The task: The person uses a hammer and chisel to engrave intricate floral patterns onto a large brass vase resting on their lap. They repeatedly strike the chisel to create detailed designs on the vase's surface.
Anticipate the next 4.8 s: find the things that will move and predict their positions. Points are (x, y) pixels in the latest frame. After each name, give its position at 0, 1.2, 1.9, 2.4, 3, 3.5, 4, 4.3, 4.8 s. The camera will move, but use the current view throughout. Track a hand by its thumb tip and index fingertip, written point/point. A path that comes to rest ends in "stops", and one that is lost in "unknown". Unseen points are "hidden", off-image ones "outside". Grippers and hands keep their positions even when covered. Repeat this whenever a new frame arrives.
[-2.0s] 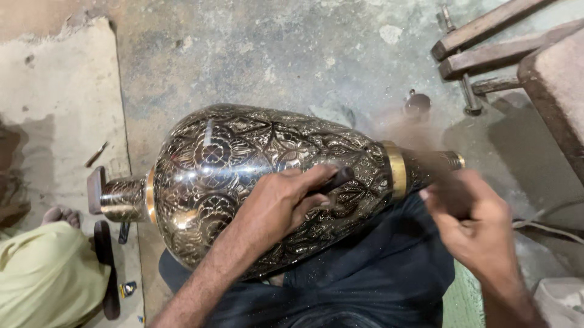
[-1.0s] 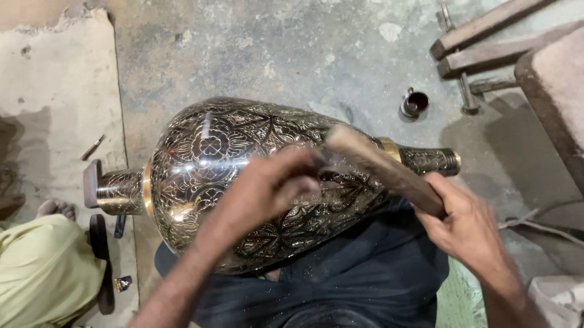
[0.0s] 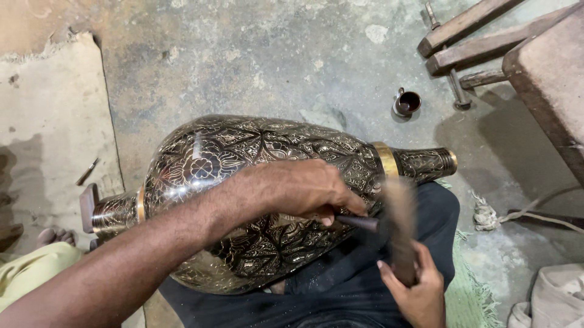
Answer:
wooden striking stick: (401, 231) (457, 262) (411, 207) (368, 206) (388, 169) (371, 151) (364, 155) (369, 133) (355, 151)
small dark metal chisel: (354, 221) (349, 218) (155, 293) (218, 209) (301, 176) (299, 173) (297, 175) (294, 176) (292, 176)
left hand: (338, 215)/(360, 216) (340, 219)/(360, 212) (161, 287)/(145, 286) (242, 217)/(231, 195) (295, 188)/(299, 164) (294, 189)/(297, 164) (296, 191)/(294, 168) (295, 193)/(293, 169) (291, 193)/(294, 175)
right hand: (383, 264)/(394, 250) (378, 263)/(392, 264) (387, 265)/(396, 251) (379, 270)/(373, 242) (416, 212)/(427, 192) (422, 184)/(424, 164) (422, 172)/(425, 153) (416, 170)/(417, 155) (416, 186)/(416, 162)

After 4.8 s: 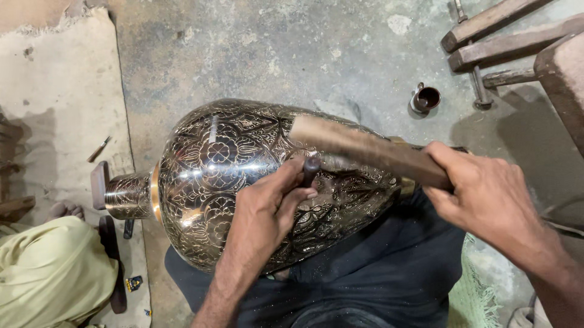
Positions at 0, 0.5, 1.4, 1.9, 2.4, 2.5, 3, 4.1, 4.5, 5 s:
wooden striking stick: (372, 151) (391, 114) (371, 148) (417, 108) (387, 105) (357, 161) (368, 130) (349, 166) (428, 86) (394, 118)
small dark metal chisel: (308, 173) (309, 171) (306, 170) (308, 176) (306, 171) (304, 182) (301, 173) (298, 185) (300, 170) (304, 172)
left hand: (306, 190)/(311, 172) (305, 189)/(306, 163) (304, 187)/(305, 168) (303, 195)/(306, 179) (297, 189)/(303, 171) (301, 190)/(303, 171) (299, 190)/(305, 163) (295, 192)/(300, 174) (287, 190)/(302, 169) (298, 193)/(301, 173)
right hand: (434, 190)/(436, 166) (440, 170)/(436, 152) (431, 173)/(433, 158) (436, 189)/(428, 168) (427, 175)/(427, 152) (425, 177)/(427, 154) (424, 178)/(424, 158) (425, 180)/(421, 156) (417, 178)/(415, 161) (419, 180)/(418, 162)

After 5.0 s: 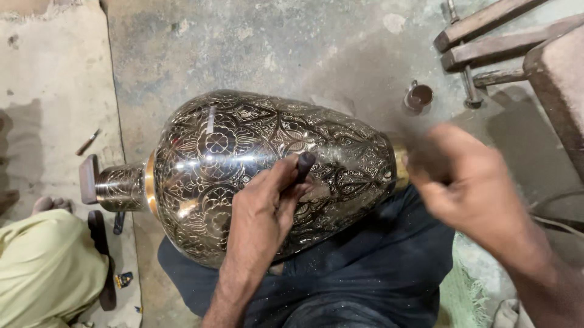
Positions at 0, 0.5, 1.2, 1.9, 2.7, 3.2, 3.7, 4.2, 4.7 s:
wooden striking stick: (392, 114) (355, 124) (339, 160) (400, 199) (398, 174) (406, 172) (462, 141) (462, 154) (384, 172)
small dark metal chisel: (303, 168) (296, 167) (279, 184) (345, 177) (341, 175) (341, 173) (339, 174) stops
left hand: (297, 189)/(300, 168) (290, 184)/(297, 159) (282, 181)/(283, 173) (335, 188)/(342, 170) (335, 194)/(341, 167) (335, 192)/(342, 165) (333, 195)/(337, 172) (332, 195)/(339, 165) (334, 193)/(337, 172)
right hand: (417, 175)/(416, 157) (424, 153)/(428, 133) (420, 169)/(416, 149) (417, 238)/(424, 218) (424, 211)/(431, 187) (421, 211)/(428, 189) (416, 212)/(423, 192) (419, 207)/(428, 194) (411, 207)/(422, 190)

